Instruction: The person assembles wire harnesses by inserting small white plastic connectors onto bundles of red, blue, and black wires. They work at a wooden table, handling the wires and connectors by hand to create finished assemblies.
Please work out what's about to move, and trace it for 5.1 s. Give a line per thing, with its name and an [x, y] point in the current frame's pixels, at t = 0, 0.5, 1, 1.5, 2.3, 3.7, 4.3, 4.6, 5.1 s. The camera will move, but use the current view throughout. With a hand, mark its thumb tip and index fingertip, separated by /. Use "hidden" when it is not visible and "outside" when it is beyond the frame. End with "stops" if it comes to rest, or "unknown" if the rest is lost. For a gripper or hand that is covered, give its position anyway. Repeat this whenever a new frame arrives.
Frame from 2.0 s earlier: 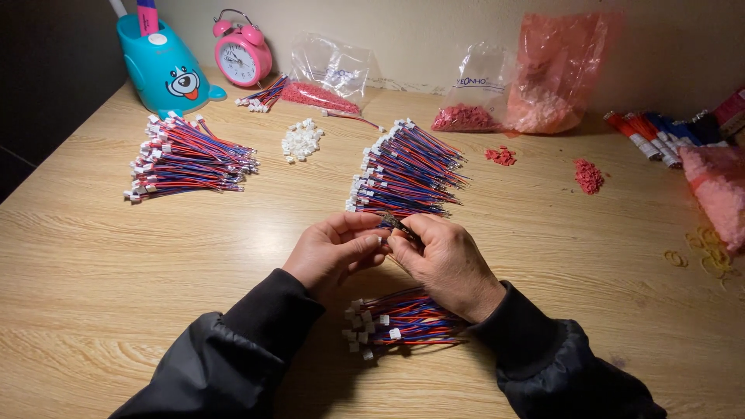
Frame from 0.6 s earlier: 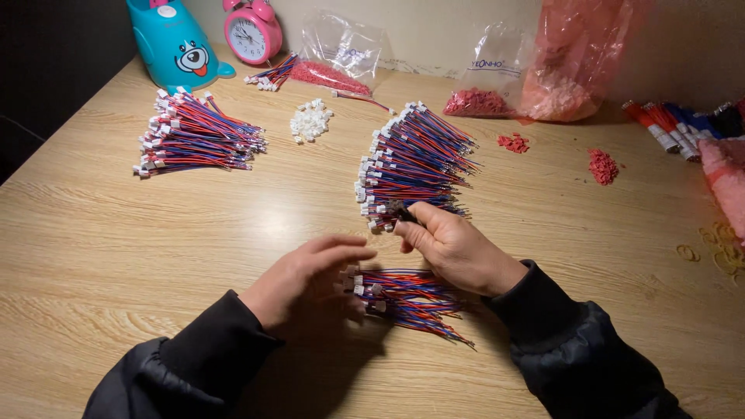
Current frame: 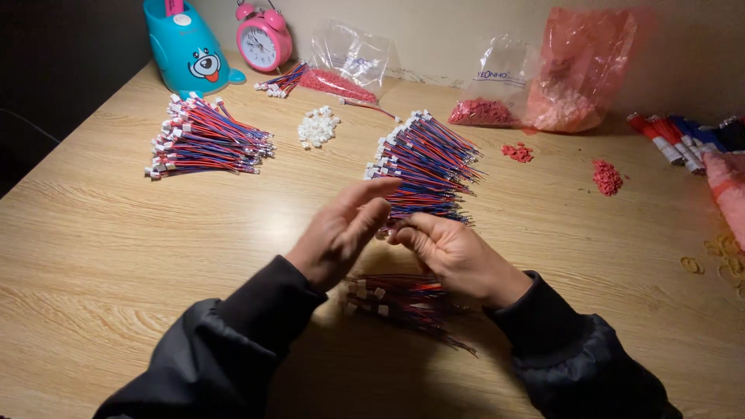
small black and metal hand tool: [407, 223] [407, 229] [410, 231] [416, 228] [416, 225] [445, 193] [394, 278] [394, 279] [413, 245]
red and blue wire harness with white connector: hidden [393, 276] [396, 275] [397, 239] [394, 235] [412, 235] [418, 236] [418, 236] hidden
red and blue wire harness with white connector: hidden hidden hidden hidden hidden hidden [401, 249] [404, 250] [403, 270]
left hand: [379, 199]/[396, 177] [360, 277]/[359, 270] [359, 268]/[363, 260] [389, 238]/[391, 227] [379, 232]/[382, 222] [371, 223]/[370, 213] [375, 238]/[389, 224] [373, 241]/[390, 230] [389, 260]/[398, 239]
right hand: [388, 232]/[385, 259] [396, 234]/[404, 253] [390, 237]/[397, 249] [398, 233]/[402, 242] [399, 228]/[400, 236] [442, 194]/[437, 208] [396, 299]/[401, 296] [398, 301]/[408, 298] [393, 259]/[399, 268]

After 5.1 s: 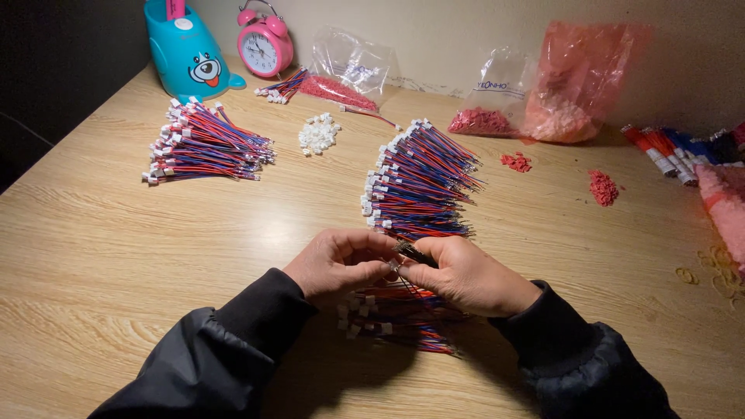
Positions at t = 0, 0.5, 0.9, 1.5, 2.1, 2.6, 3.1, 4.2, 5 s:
small black and metal hand tool: [416, 255] [413, 237] [405, 245] [417, 237] [419, 237] [410, 240] [408, 241] [408, 243] [399, 267]
red and blue wire harness with white connector: [405, 280] [409, 273] [403, 276] [405, 267] [400, 258] [405, 270] [405, 278] [394, 261] [386, 251]
left hand: [391, 270]/[400, 248] [389, 249]/[390, 238] [395, 250]/[395, 244] [384, 241]/[387, 237] [383, 237]/[387, 236] [382, 235]/[385, 238] [387, 238]/[390, 237] [396, 240]/[397, 239] [373, 227]/[372, 214]
right hand: [396, 269]/[401, 279] [398, 242]/[405, 261] [392, 252]/[400, 271] [403, 246]/[402, 251] [401, 247]/[406, 252] [402, 251]/[406, 255] [398, 251]/[400, 255] [396, 250]/[402, 257] [407, 283]/[405, 277]

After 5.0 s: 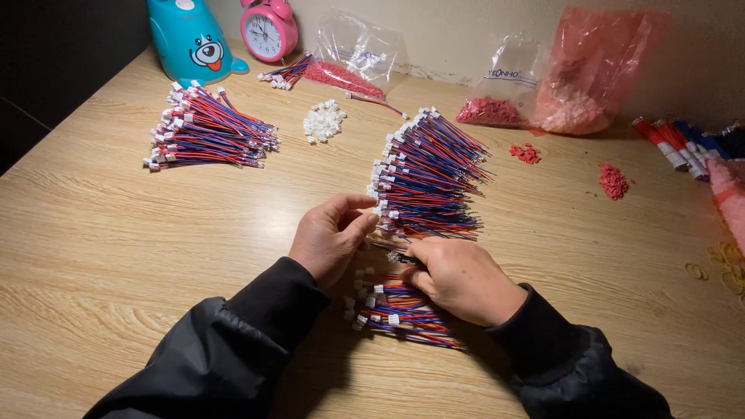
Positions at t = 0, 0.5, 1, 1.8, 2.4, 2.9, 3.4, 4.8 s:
small black and metal hand tool: [406, 258] [422, 239] [414, 232] [431, 225] [428, 224] [424, 227] [423, 227] [419, 231]
left hand: [379, 217]/[378, 204] [386, 234]/[390, 226] [395, 242]/[395, 228] [390, 236]/[393, 221] [389, 234]/[392, 218] [389, 233]/[392, 217] [393, 236]/[394, 220] [394, 240]/[395, 225]
right hand: [414, 274]/[412, 268] [423, 252]/[422, 250] [407, 239]/[411, 252] [412, 231]/[410, 236] [411, 238]/[412, 241] [411, 242]/[412, 241] stops

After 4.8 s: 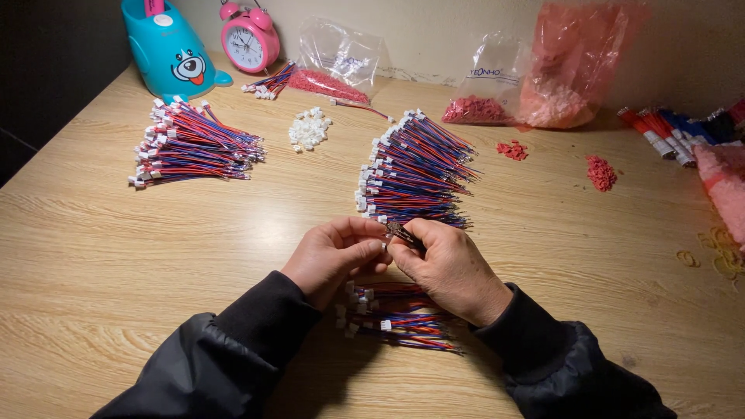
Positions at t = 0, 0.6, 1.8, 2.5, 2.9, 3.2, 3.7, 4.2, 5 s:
small black and metal hand tool: [406, 235] [394, 266] [413, 248] [401, 245] [406, 234] [416, 230] stops
left hand: [383, 246]/[384, 230] [364, 232]/[369, 213] [383, 255]/[392, 247] [390, 247]/[391, 237] [383, 243]/[387, 238] [380, 242]/[384, 241] [383, 243]/[387, 240] [380, 242]/[383, 231] [381, 243]/[384, 230]
right hand: [395, 249]/[396, 248] [394, 284]/[403, 278] [400, 264]/[405, 268] [395, 254]/[404, 272] [393, 243]/[396, 254] [398, 234]/[399, 245] [393, 240]/[395, 244] [400, 236]/[401, 241] [400, 240]/[404, 246]

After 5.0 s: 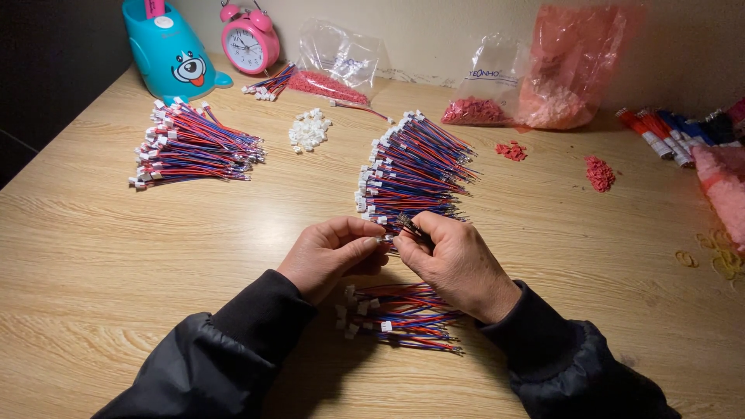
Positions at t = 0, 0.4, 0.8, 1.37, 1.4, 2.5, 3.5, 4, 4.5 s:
small black and metal hand tool: [416, 232] [417, 229] [411, 233] [414, 232] [413, 232] [387, 274] [398, 244] [416, 231] [417, 231]
red and blue wire harness with white connector: hidden hidden hidden hidden hidden hidden [400, 268] [403, 264] [393, 251]
left hand: [381, 243]/[385, 230] [382, 246]/[385, 233] [385, 248]/[387, 234] [382, 245]/[385, 232] [382, 245]/[386, 232] [369, 231]/[374, 213] [384, 245]/[384, 235] [375, 238]/[380, 232] [375, 245]/[378, 223]
right hand: [401, 239]/[404, 246] [404, 240]/[406, 246] [398, 242]/[404, 248] [399, 240]/[398, 248] [399, 240]/[398, 248] [393, 290]/[399, 286] [397, 252]/[398, 261] [397, 240]/[396, 244] [397, 243]/[397, 245]

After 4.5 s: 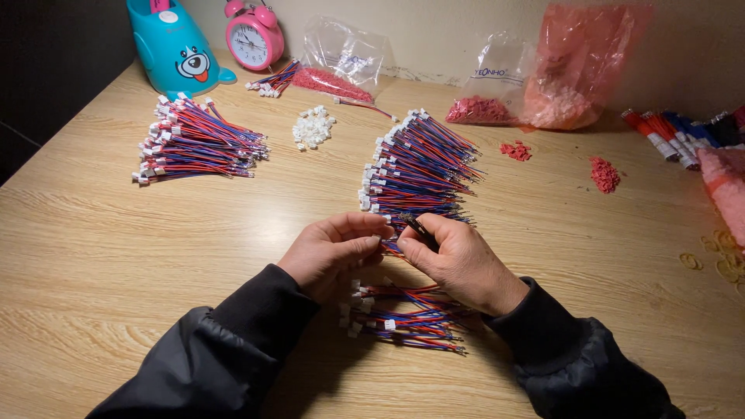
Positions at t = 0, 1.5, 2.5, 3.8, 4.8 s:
small black and metal hand tool: [420, 230] [445, 199] [402, 236] [421, 229] [422, 227]
red and blue wire harness with white connector: hidden hidden [407, 270] [402, 258] [402, 255]
left hand: [378, 244]/[381, 221] [378, 242]/[382, 218] [383, 281]/[396, 263] [386, 242]/[386, 233] [384, 243]/[384, 236]
right hand: [401, 242]/[401, 244] [437, 198]/[433, 211] [402, 239]/[405, 252] [403, 238]/[401, 240] [400, 237]/[397, 232]

